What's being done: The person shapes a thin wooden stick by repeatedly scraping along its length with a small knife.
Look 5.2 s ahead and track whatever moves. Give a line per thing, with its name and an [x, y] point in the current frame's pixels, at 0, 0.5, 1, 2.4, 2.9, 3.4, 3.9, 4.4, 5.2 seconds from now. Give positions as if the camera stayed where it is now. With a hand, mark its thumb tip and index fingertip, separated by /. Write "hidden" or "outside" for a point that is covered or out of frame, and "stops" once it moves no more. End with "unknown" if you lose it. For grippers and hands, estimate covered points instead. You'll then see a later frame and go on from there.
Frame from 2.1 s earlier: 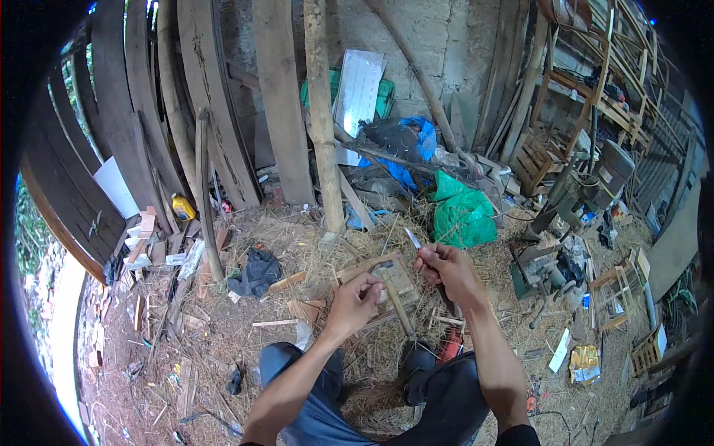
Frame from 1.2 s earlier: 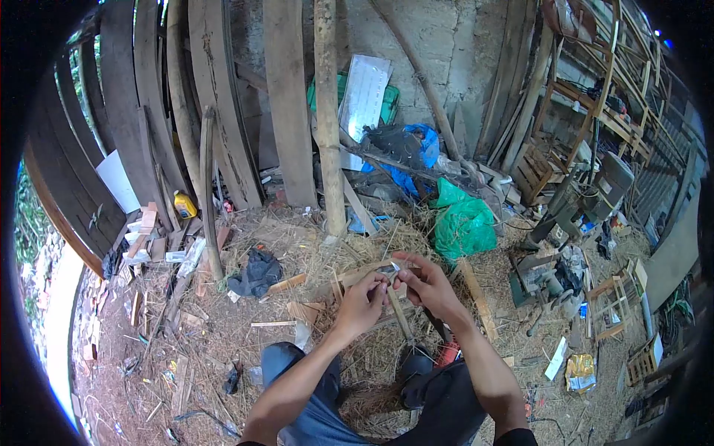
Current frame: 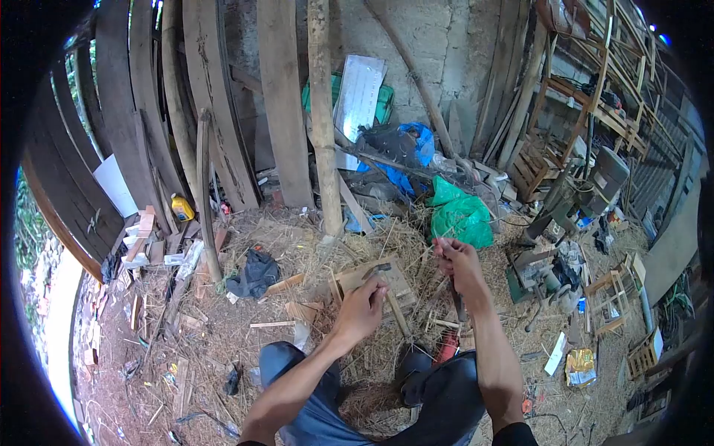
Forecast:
small knife with dark handle: [448, 273] [434, 279] [438, 272] [464, 276] [404, 294] [412, 292] [427, 278] [429, 285] [450, 275]
right hand: [440, 241]/[434, 245] [421, 259]/[419, 264] [426, 251]/[424, 259] [466, 238]/[460, 242] [390, 273]/[387, 277] [397, 272]/[393, 274] [413, 260]/[411, 263] [415, 261]/[414, 269] [443, 245]/[440, 253]

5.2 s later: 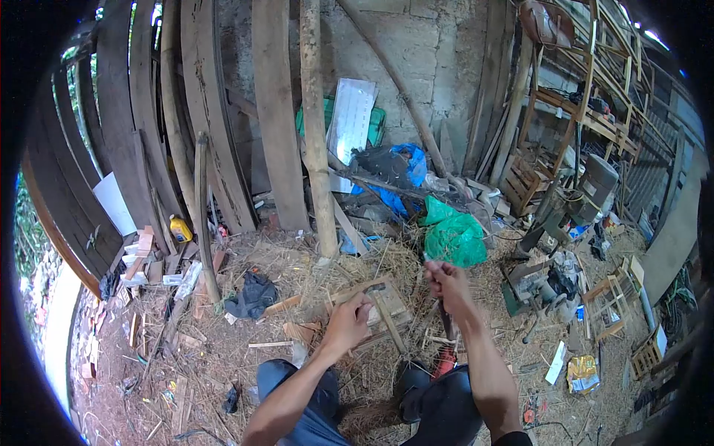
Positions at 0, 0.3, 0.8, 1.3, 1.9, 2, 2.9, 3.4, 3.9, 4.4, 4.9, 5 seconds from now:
small knife with dark handle: [440, 291] [429, 297] [441, 289] [439, 287] [446, 291] [445, 291] [406, 305] [380, 312] [384, 287] [380, 296] [388, 293] [389, 290]
thin wooden stick: [371, 291] [374, 288] [372, 289] [367, 292] [362, 293] [363, 293] [365, 289] [351, 290] [354, 299] [362, 311] stops
left hand: [368, 308]/[370, 304] [373, 307]/[374, 302] [376, 311]/[376, 308] [371, 314]/[371, 311] [361, 308]/[362, 306] [362, 306]/[362, 306] [370, 299]/[371, 298] [364, 291]/[364, 291] [361, 293]/[368, 285] [373, 300]/[378, 282] [376, 305]/[384, 288] [375, 305]/[383, 288]
right hand: [432, 263]/[429, 271] [413, 273]/[414, 284] [427, 264]/[427, 272] [424, 270]/[422, 278] [441, 260]/[437, 265] [439, 256]/[435, 259] [394, 294]/[387, 297] [376, 321]/[379, 318] [389, 293]/[399, 294] [385, 299]/[394, 298] [389, 299]/[399, 295] [390, 296]/[400, 294]

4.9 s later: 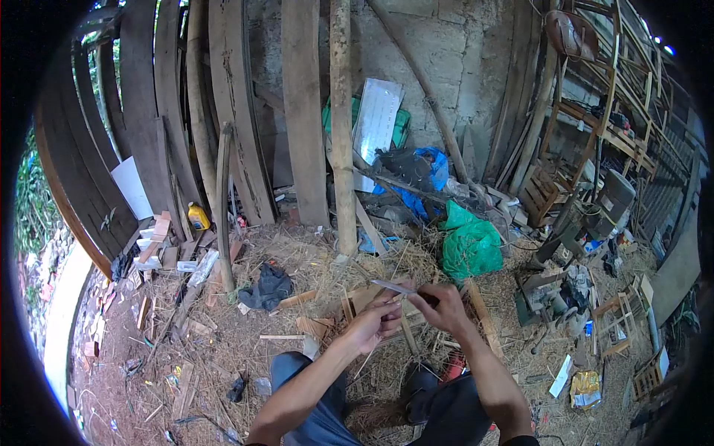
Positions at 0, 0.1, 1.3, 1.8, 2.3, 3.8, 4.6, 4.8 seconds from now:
small knife with dark handle: [411, 292] [413, 290] [467, 269] [429, 289] [472, 270] [457, 267] [451, 272] [430, 290]
left hand: [398, 304]/[407, 287] [398, 304]/[407, 287] [399, 310]/[407, 294] [399, 309]/[407, 295] [395, 309]/[403, 293] [396, 307]/[405, 296] [401, 312]/[412, 301] [398, 310]/[406, 297]
right hand: [412, 298]/[421, 296] [413, 295]/[422, 294] [458, 270]/[466, 279] [428, 294]/[440, 293] [464, 271]/[471, 278] [455, 272]/[465, 279] [447, 272]/[455, 280] [433, 292]/[441, 296]

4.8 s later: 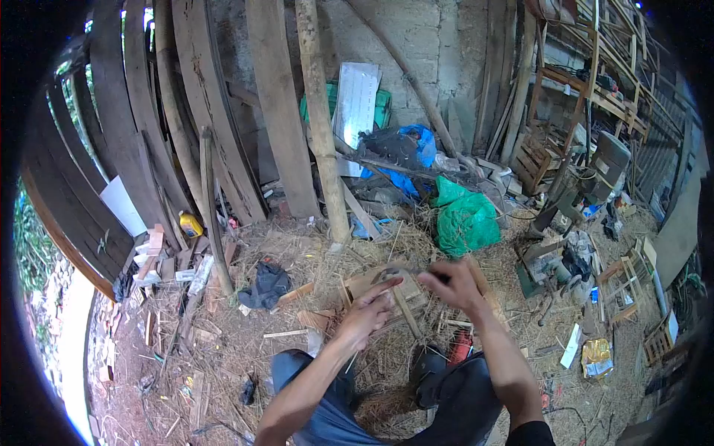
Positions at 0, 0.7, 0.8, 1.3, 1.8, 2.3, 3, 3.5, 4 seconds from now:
small knife with dark handle: [422, 273] [436, 255] [451, 250] [423, 266] [436, 249] [455, 240] [438, 256] [429, 250] [410, 280]
thin wooden stick: [379, 298] [379, 304] [379, 302] [375, 298] [378, 294] [377, 297] [314, 273] [374, 288] [381, 298]
left hand: [389, 297]/[398, 282] [390, 298]/[400, 283] [390, 301]/[402, 285] [385, 291]/[394, 276] [391, 296]/[401, 290] [395, 297]/[399, 297] [318, 257]/[324, 257] [395, 292]/[399, 288] [391, 290]/[398, 279]
right hand: [423, 275]/[434, 278] [432, 261]/[440, 266] [442, 255]/[452, 263] [426, 269]/[440, 272] [431, 258]/[433, 264] [434, 256]/[433, 261] [426, 273]/[428, 278] [414, 267]/[407, 266] [408, 285]/[421, 286]

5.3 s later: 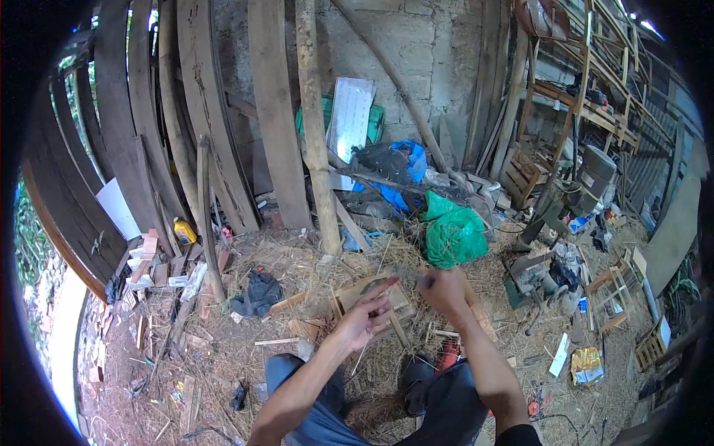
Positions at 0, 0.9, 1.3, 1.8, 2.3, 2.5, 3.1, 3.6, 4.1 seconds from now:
small knife with dark handle: [419, 275] [426, 264] [417, 278] [409, 279] [397, 273] [390, 282] [385, 290] [407, 280] [397, 297]
thin wooden stick: [378, 304] [375, 301] [375, 305] [376, 295] [372, 288] [372, 285] [374, 291] [372, 284] [375, 291]
left hand: [385, 299]/[394, 282] [385, 299]/[392, 281] [388, 302]/[395, 284] [383, 296]/[390, 278] [374, 290]/[382, 291] [373, 292]/[377, 291] [378, 296]/[384, 299] [373, 290]/[379, 294] [376, 295]/[382, 296]
right hand: [427, 270]/[429, 278] [432, 271]/[430, 272] [419, 275]/[427, 282] [410, 280]/[417, 285] [397, 284]/[395, 274] [393, 287]/[393, 268] [397, 298]/[381, 281] [402, 277]/[404, 273] [387, 292]/[380, 287]

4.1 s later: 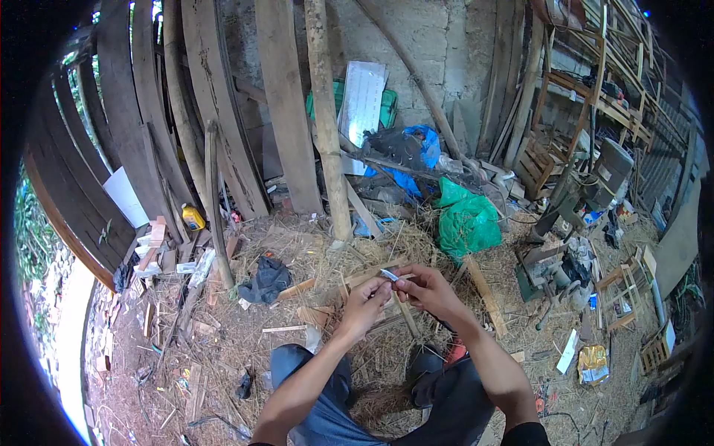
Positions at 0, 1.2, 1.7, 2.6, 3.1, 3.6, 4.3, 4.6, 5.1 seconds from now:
small knife with dark handle: [411, 289] [420, 289] [484, 265] [417, 292] [463, 276] [443, 281] [478, 271] [474, 271] [436, 282]
right hand: [400, 283]/[393, 277] [409, 278]/[407, 284] [473, 241]/[470, 248] [406, 272]/[404, 283] [456, 246]/[452, 255] [435, 254]/[431, 260] [473, 237]/[469, 243] [471, 242]/[466, 244] [424, 258]/[420, 265]

